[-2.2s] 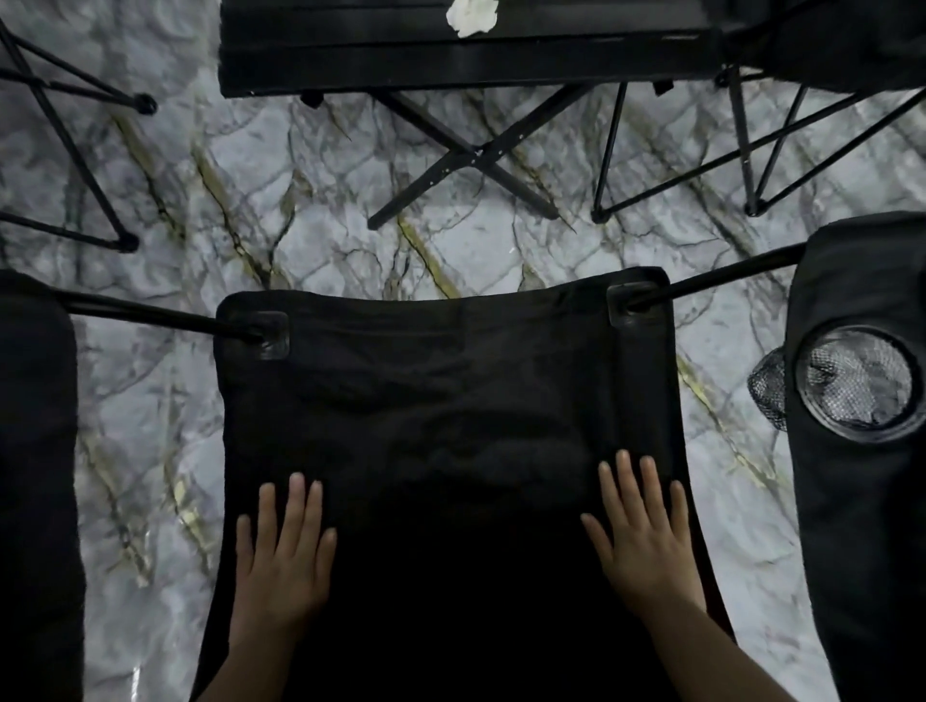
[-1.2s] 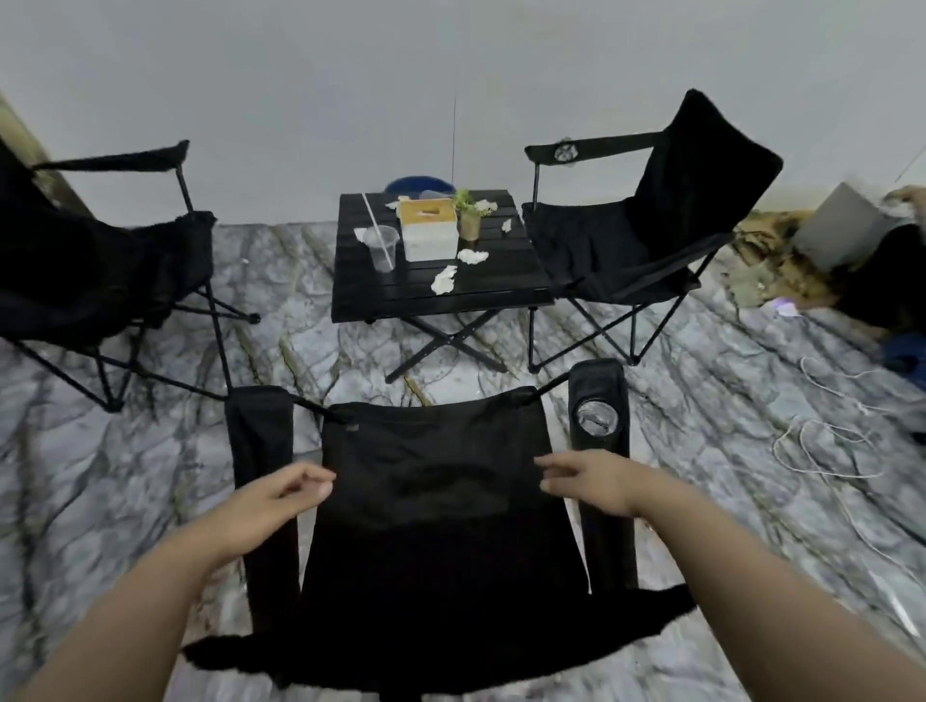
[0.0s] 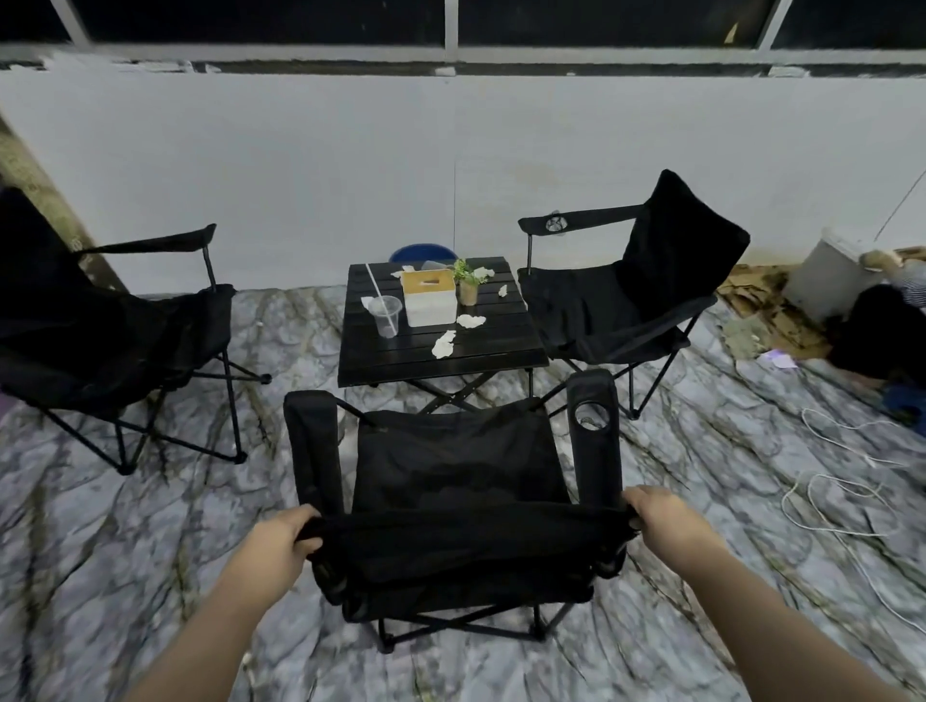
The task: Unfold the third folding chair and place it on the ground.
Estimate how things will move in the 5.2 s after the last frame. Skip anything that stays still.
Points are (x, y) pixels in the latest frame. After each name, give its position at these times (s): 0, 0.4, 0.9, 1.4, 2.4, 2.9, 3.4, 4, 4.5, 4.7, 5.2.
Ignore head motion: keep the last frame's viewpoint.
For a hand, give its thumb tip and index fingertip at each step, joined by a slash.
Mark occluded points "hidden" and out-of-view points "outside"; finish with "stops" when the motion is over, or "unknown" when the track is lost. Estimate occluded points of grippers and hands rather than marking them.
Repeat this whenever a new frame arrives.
black folding camping chair: (460, 507) (457, 494) (455, 502) (456, 500) (147, 289) stops
black folding camping chair: (101, 340) (101, 340) (101, 340) (101, 340) (101, 340) (101, 340) (101, 340) (101, 340) (101, 340) (101, 340) (173, 349)
left hand: (312, 539)/(318, 539) (311, 521)/(316, 513) (306, 528)/(313, 519) (285, 556)/(291, 525) outside outside outside outside (106, 213)/(99, 209) (158, 244)/(163, 247) (205, 308)/(226, 307)
right hand: (648, 519)/(629, 518) (634, 499)/(617, 497) (627, 508)/(619, 508) (565, 515)/(563, 491) outside outside outside (3, 252)/outside (44, 265)/(53, 270) (89, 296)/(110, 308) (174, 355)/(195, 363)

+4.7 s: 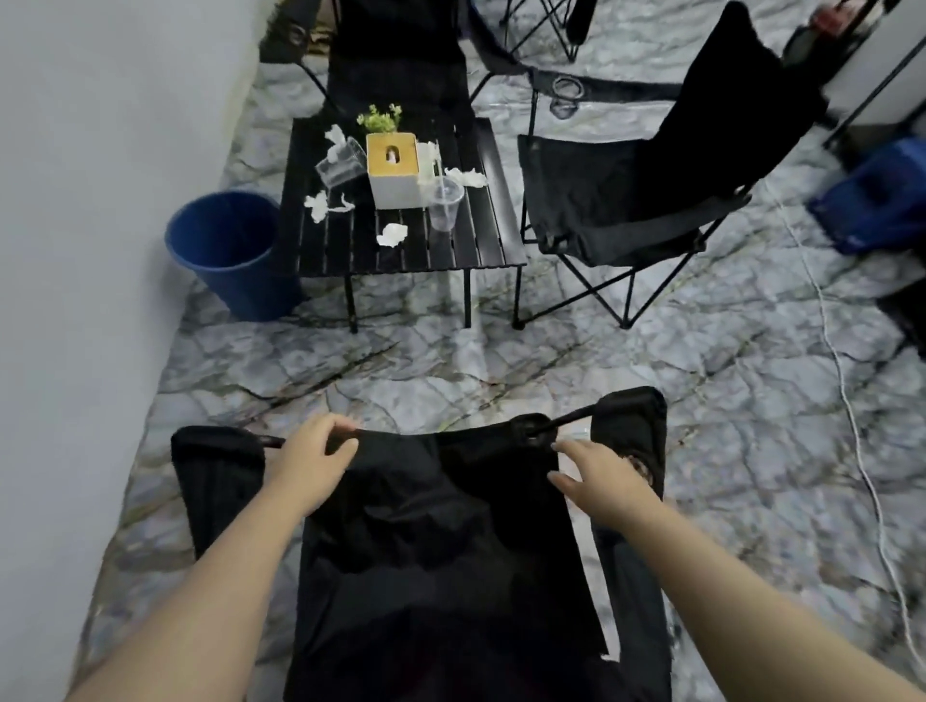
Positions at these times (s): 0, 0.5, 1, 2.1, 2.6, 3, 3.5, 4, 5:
black folding camping chair: (441, 557) (432, 517) (427, 496) (427, 526) (425, 536) (427, 549) (427, 575) (427, 575) (431, 505)
left hand: (354, 438)/(358, 430) (375, 461)/(358, 442) (353, 448)/(342, 425) (354, 517)/(336, 502) (342, 564)/(335, 534) (347, 560)/(335, 545) (331, 526)/(333, 513) outside (181, 636)/(208, 645)
right hand: (546, 469)/(550, 441) (495, 455)/(502, 425) (500, 439)/(507, 409) (513, 525)/(526, 496) (508, 560)/(515, 530) (504, 559)/(517, 539) (519, 530)/(528, 530) outside (690, 552)/(691, 564)

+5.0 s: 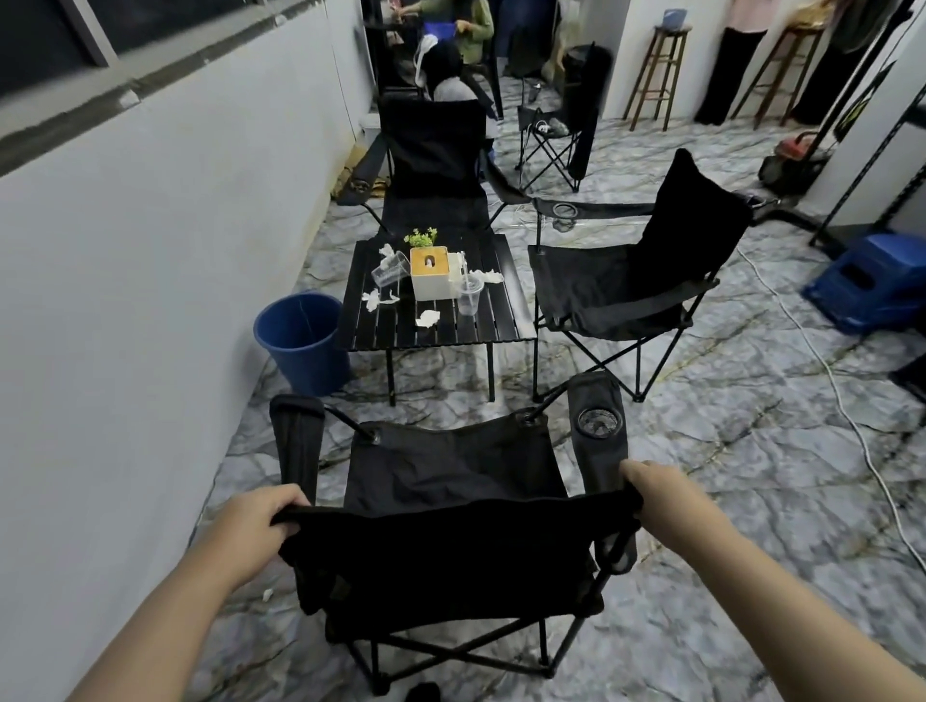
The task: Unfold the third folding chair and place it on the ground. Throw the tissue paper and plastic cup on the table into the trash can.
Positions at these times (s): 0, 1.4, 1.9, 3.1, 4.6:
black folding camping chair: (456, 528) (452, 519) (423, 439) (417, 421) (446, 390)
left hand: (289, 531)/(310, 527) (283, 504)/(270, 476) (274, 412)/(269, 400) (287, 434)/(285, 422) (451, 369)/(455, 360)
right hand: (639, 500)/(634, 498) (623, 515)/(622, 483) (565, 420)/(569, 394) (546, 432)/(542, 424) (621, 405)/(619, 409)

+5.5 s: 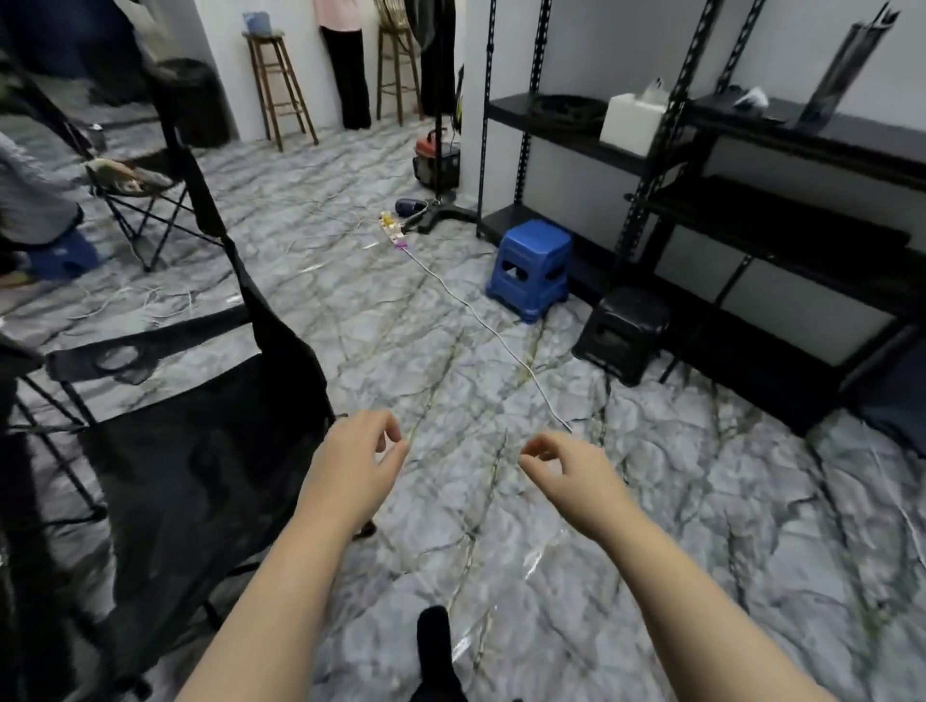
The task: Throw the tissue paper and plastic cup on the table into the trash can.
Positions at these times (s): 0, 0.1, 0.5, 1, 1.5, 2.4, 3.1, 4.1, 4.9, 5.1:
left hand: (408, 434)/(398, 445) (413, 356)/(396, 367) (398, 215)/(373, 223) (320, 161)/(304, 161) (202, 113)/(179, 105) outside outside outside outside outside
right hand: (519, 456)/(519, 462) (501, 363)/(516, 376) (460, 217)/(485, 224) (357, 150)/(346, 142) (235, 104)/(221, 94) outside outside outside outside outside

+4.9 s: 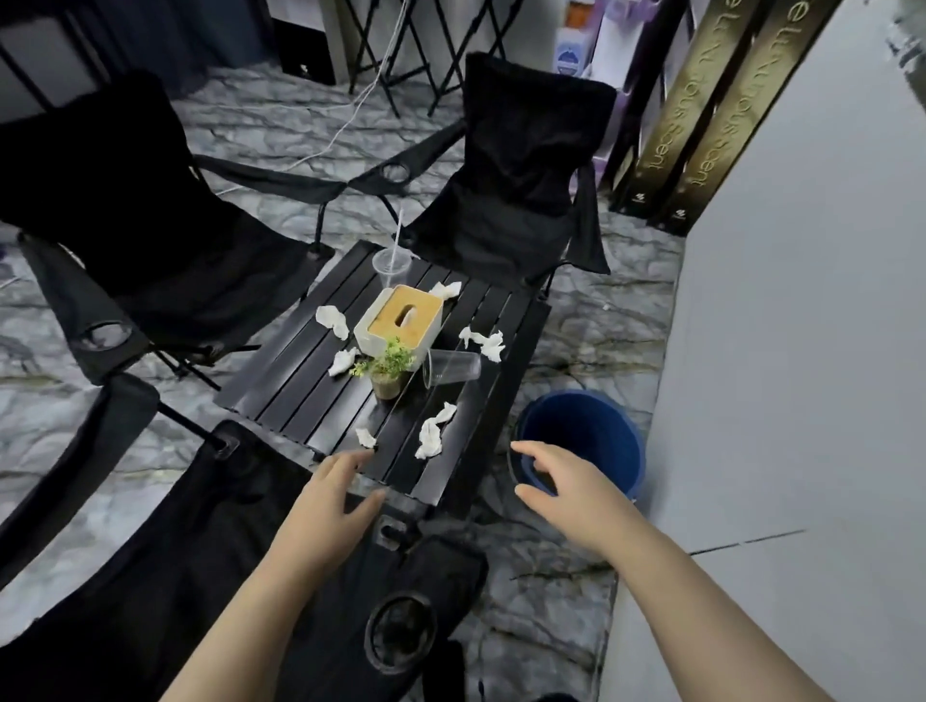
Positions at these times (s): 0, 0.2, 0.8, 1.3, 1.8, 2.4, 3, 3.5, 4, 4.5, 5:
small white tissue scrap: (366, 437) (366, 437) (366, 437) (393, 430) (565, 418) hidden hidden hidden hidden hidden hidden
crumpled white tissue: (433, 431) (433, 431) (433, 431) (448, 427) (596, 450) (580, 463) (580, 463) (580, 463) hidden hidden hidden
twisted white tissue: (485, 343) (485, 343) (485, 343) (485, 343) (485, 343) (485, 343) (530, 367) (594, 420) (570, 391) hidden hidden
clear plastic cup without lid: (451, 368) (451, 368) (451, 368) (451, 368) (451, 368) (459, 365) (480, 382) (552, 437) (547, 447) stops
left hand: (386, 487)/(376, 448) (386, 465)/(377, 442) (370, 441)/(361, 422) (386, 437)/(392, 429) (565, 417)/(557, 421) (486, 357)/(471, 335) (509, 361)/(481, 346) (559, 388)/(538, 396) (495, 334)/(498, 337) (334, 293)/(339, 287) (343, 372)/(355, 367)
right hand: (514, 481)/(507, 437) (514, 446)/(504, 412) (441, 438)/(431, 417) (451, 424)/(444, 427) (597, 436)/(597, 437) (537, 352)/(533, 335) (550, 381)/(545, 380) (607, 433)/(599, 426) (550, 352)/(544, 347) (447, 272)/(440, 269) (447, 294)/(427, 284)

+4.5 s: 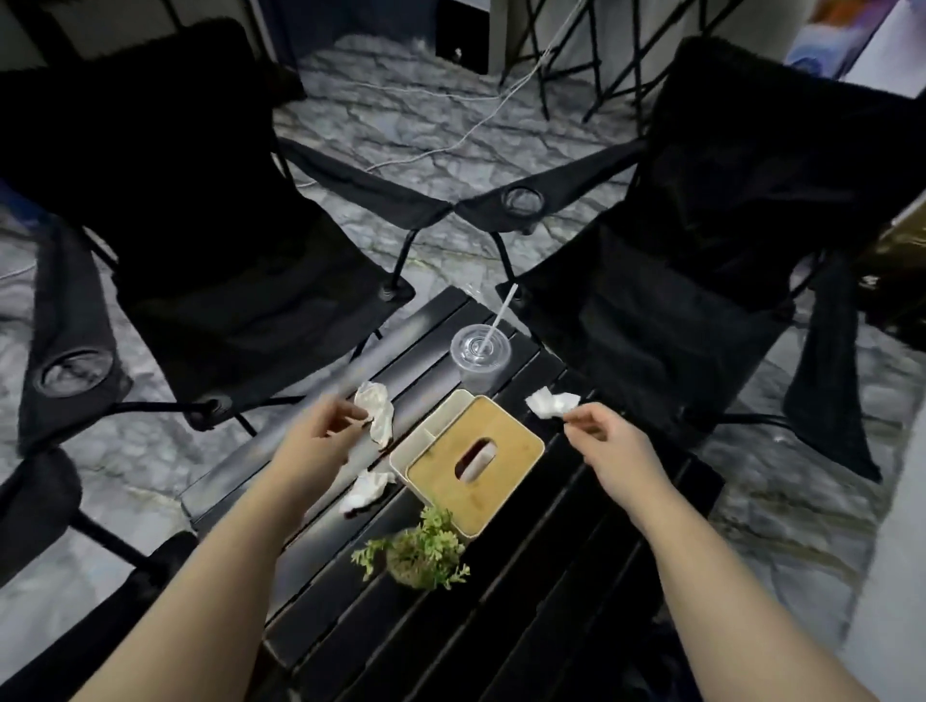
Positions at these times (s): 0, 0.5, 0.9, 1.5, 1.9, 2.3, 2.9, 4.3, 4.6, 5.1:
crumpled white tissue: (366, 489) (370, 501) (351, 432) outside hidden hidden hidden hidden hidden hidden
crumpled white tissue: (551, 402) (537, 405) (562, 464) outside outside hidden hidden hidden hidden hidden
crumpled white tissue: (375, 411) (375, 411) (375, 411) (375, 411) (375, 411) (375, 411) (380, 417) (404, 390) (389, 348) (573, 523)
clear plastic cup with lid and straw: (480, 356) (480, 356) (480, 356) (480, 356) (480, 356) (480, 356) (481, 357) (439, 383) (450, 333) (702, 521)
left hand: (357, 426)/(368, 421) (362, 509)/(383, 500) (360, 437)/(357, 427) outside (719, 690)/(699, 648) (584, 524)/(601, 518) (372, 411)/(386, 371) (407, 395)/(417, 382) (396, 347)/(396, 336) (587, 533)/(583, 525)
right hand: (566, 429)/(556, 421) (554, 417)/(527, 389) (576, 473)/(561, 477) outside outside (689, 573)/(681, 564) (458, 355)/(506, 302) (454, 353)/(454, 356) (467, 320)/(472, 323) (754, 542)/(772, 544)

